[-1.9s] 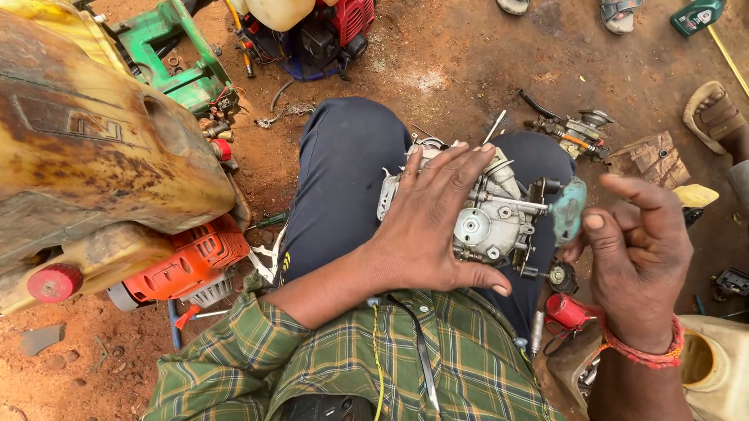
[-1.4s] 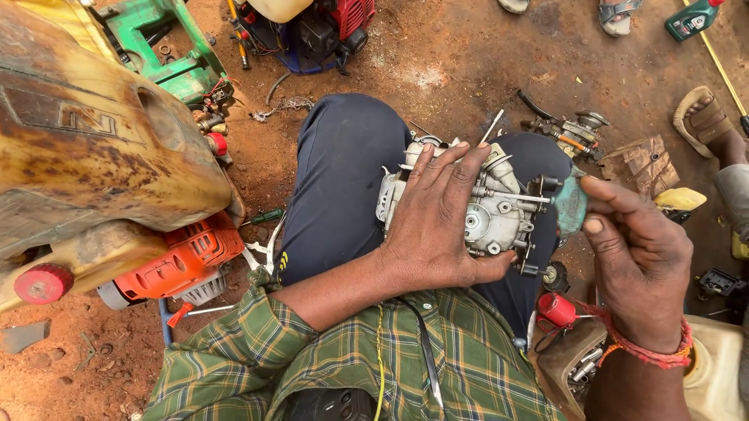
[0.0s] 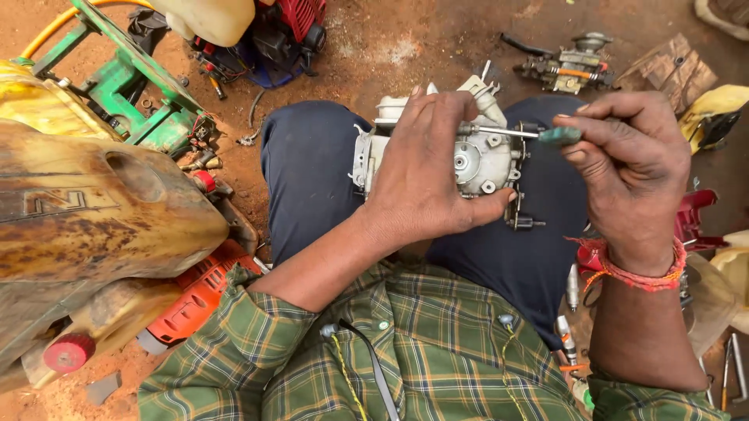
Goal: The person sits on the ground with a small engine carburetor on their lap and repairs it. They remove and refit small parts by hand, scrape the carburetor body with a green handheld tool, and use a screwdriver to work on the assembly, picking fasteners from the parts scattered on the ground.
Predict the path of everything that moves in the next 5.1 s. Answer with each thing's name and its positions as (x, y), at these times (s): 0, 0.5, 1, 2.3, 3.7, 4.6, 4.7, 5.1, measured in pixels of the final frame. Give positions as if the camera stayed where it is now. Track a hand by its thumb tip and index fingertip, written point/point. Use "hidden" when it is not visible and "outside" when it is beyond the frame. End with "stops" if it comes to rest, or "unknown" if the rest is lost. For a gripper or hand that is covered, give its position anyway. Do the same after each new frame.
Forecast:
silver metal engine assembly: (459, 161) (451, 145) (459, 124) (448, 139) (449, 146) (444, 141) (444, 140) (450, 142)
green-handled T screwdriver: (548, 137) (554, 121) (550, 113) (532, 136) (527, 124) (529, 146) (530, 143) (534, 137)
left hand: (501, 193)/(472, 107) (494, 188)/(472, 94) (499, 167)/(480, 88) (483, 177)/(463, 100) (488, 213)/(461, 106) (480, 185)/(461, 105) (480, 185)/(462, 105) (489, 188)/(467, 105)
right hand: (561, 144)/(571, 118) (563, 134)/(569, 103) (565, 115)/(567, 91) (528, 149)/(546, 104) (547, 127)/(513, 69) (509, 138)/(494, 122) (509, 137)/(497, 123) (514, 136)/(500, 123)

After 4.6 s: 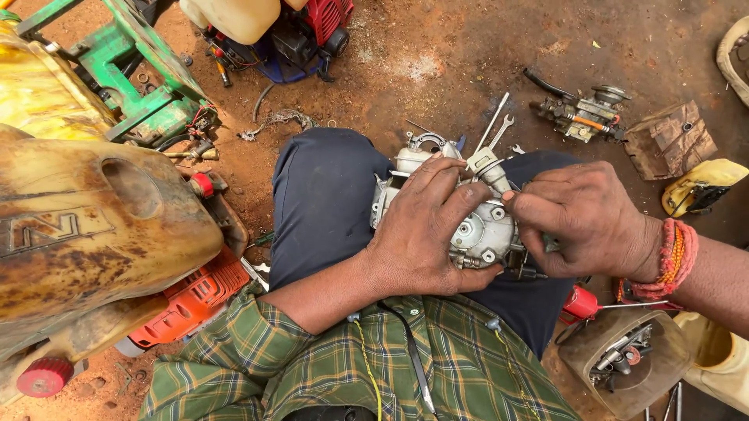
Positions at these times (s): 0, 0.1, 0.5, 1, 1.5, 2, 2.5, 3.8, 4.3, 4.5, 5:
silver metal engine assembly: (462, 216) (463, 216) (468, 219) (472, 224) (468, 227) (466, 225) (414, 186) (419, 166) (449, 179) (508, 232) (515, 206)
green-handled T screwdriver: (548, 240) (549, 237) (555, 233) (517, 286) (537, 294) (500, 272) (536, 287) (535, 263) (534, 257) (560, 273) (547, 254)
left hand: (491, 268)/(487, 187) (491, 268)/(488, 187) (500, 275)/(494, 190) (501, 286)/(496, 198) (499, 286)/(495, 196) (492, 283)/(493, 193) (529, 278)/(554, 233) (505, 286)/(495, 264) (500, 276)/(505, 249) (525, 289)/(584, 224) (524, 265)/(521, 254)
right hand: (528, 223)/(517, 208) (528, 223)/(520, 209) (535, 225)/(523, 212) (532, 294)/(518, 280) (527, 281)/(517, 272) (517, 273)/(528, 285) (572, 296)/(573, 237) (549, 269)/(559, 268) (562, 254)/(569, 244) outside/(722, 192) outside

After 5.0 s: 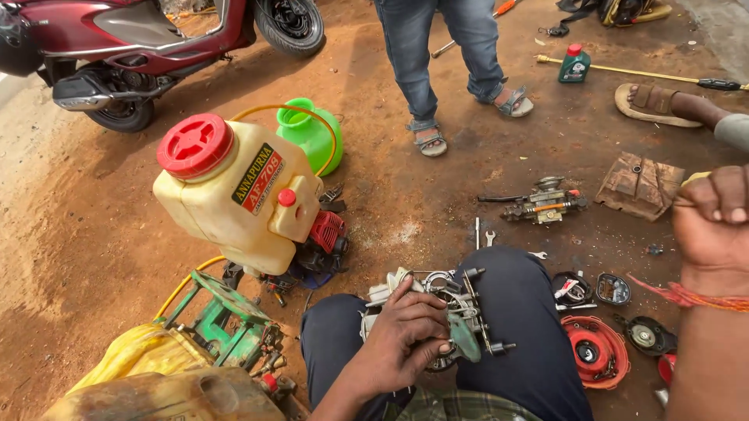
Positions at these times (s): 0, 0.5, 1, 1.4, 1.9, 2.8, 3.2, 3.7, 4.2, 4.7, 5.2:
silver metal engine assembly: (439, 313) (429, 309) (417, 306) (409, 305) (408, 312) (400, 310) stops
green-handled T screwdriver: (462, 337) (462, 339) (468, 338) (474, 336) (465, 339) (472, 347) (469, 348) (461, 347) (466, 343) (469, 345) (471, 352)
left hand: (450, 352)/(445, 344) (453, 347)/(451, 336) (460, 352)/(454, 342) (458, 352)/(451, 338) (463, 360)/(449, 347) (457, 358)/(449, 352) stops
right hand: (737, 182)/(723, 222) (481, 344)/(473, 327) (480, 332)/(486, 329) (487, 326)/(492, 336) (491, 344)/(484, 333) (489, 344)/(482, 329) (485, 359)/(494, 351) (478, 335)/(476, 331) (492, 346)/(482, 328) (491, 359)/(496, 360) (492, 357)/(488, 345)

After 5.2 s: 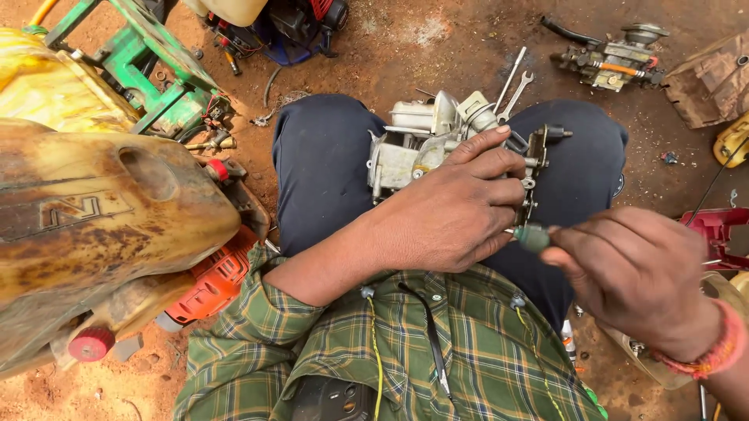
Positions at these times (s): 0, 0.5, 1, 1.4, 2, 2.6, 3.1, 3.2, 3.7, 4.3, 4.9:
silver metal engine assembly: (442, 154) (437, 157) (437, 176) (432, 174) (468, 169) (461, 166) (497, 195) (501, 190) (492, 166) (492, 166) (455, 136)
green-handled T screwdriver: (529, 237) (535, 235) (528, 233) (526, 228) (477, 221) (515, 244) (604, 214) (592, 207) (590, 201) (583, 191) (578, 174)
left hand: (509, 241)/(504, 224) (508, 243)/(503, 226) (348, 245)/(347, 205) (382, 226)/(365, 148) (442, 227)/(441, 120) (446, 225)/(449, 110) (521, 286)/(553, 134) (532, 266)/(563, 135) (607, 330)/(647, 316) (597, 163)/(634, 119) (553, 179)/(544, 168)
right hand: (550, 250)/(554, 235) (565, 244)/(568, 228) (535, 265)/(550, 210) (534, 263)/(543, 194) (493, 243)/(485, 227) (486, 230)/(502, 229) (581, 194)/(582, 185) (569, 190)/(570, 180) (567, 181)/(569, 172) (556, 190)/(586, 144) (564, 192)/(594, 166)

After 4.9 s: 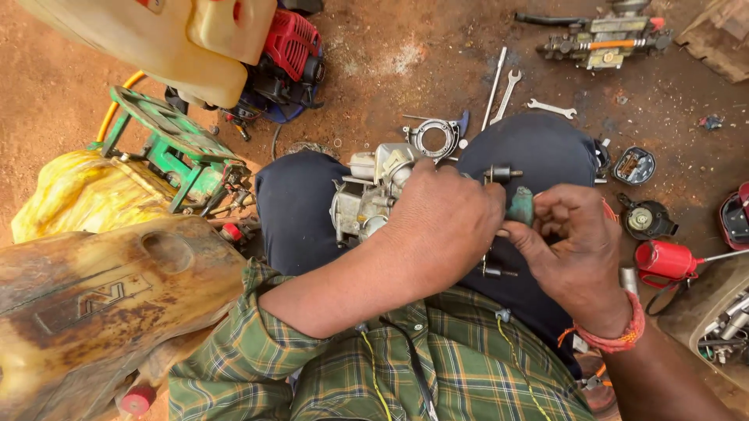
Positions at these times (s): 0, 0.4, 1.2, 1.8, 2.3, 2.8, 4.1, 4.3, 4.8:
silver metal engine assembly: (380, 199) (382, 202) (406, 187) (402, 223) (415, 231) (420, 232) (409, 239) (409, 240) (403, 235)
green-handled T screwdriver: (520, 208) (516, 208) (557, 202) (580, 198) (556, 233) (547, 232) (550, 228) (542, 236) (538, 250)
left hand: (481, 223)/(473, 213) (487, 227)/(476, 211) (518, 202)/(511, 197) (506, 246)/(490, 247) (491, 241)/(480, 246) (486, 239)/(474, 244) (501, 253)/(487, 245) (495, 248)/(487, 247) (477, 245)/(465, 252)
right hand: (507, 228)/(532, 198) (532, 214)/(534, 191) (604, 77)/(597, 54) (606, 205)/(594, 181) (585, 230)/(573, 205) (570, 233)/(564, 210) (571, 226)/(564, 201) (565, 238)/(562, 220) (548, 243)/(549, 215)

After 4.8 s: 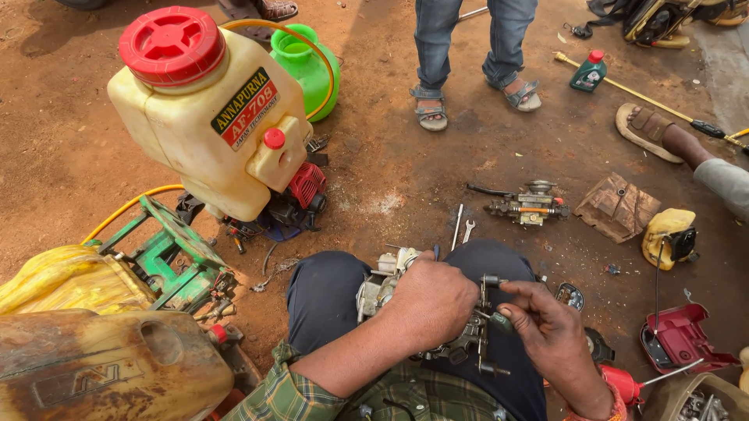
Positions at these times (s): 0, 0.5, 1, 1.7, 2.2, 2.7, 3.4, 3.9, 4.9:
silver metal engine assembly: (398, 299) (432, 302) (445, 303) (438, 308) (438, 311) (437, 306) (432, 316) stops
green-handled T screwdriver: (499, 319) (506, 323) (501, 302) (492, 314) (499, 316) (505, 312) (459, 304) (444, 314) (436, 318)
left hand: (455, 308)/(446, 314) (464, 305)/(463, 303) (483, 320)/(469, 306) (480, 312)/(465, 308) (464, 314)/(461, 312) (464, 315)/(462, 310) (443, 312)/(434, 305) (432, 316)/(432, 302) (435, 317)/(431, 307)
right hand: (505, 313)/(503, 291) (524, 317)/(517, 298) (514, 314)/(506, 287) (505, 320)/(502, 304) (509, 323)/(504, 295) (521, 315)/(507, 292) (466, 322)/(450, 288) (438, 317)/(432, 293) (443, 324)/(447, 305)

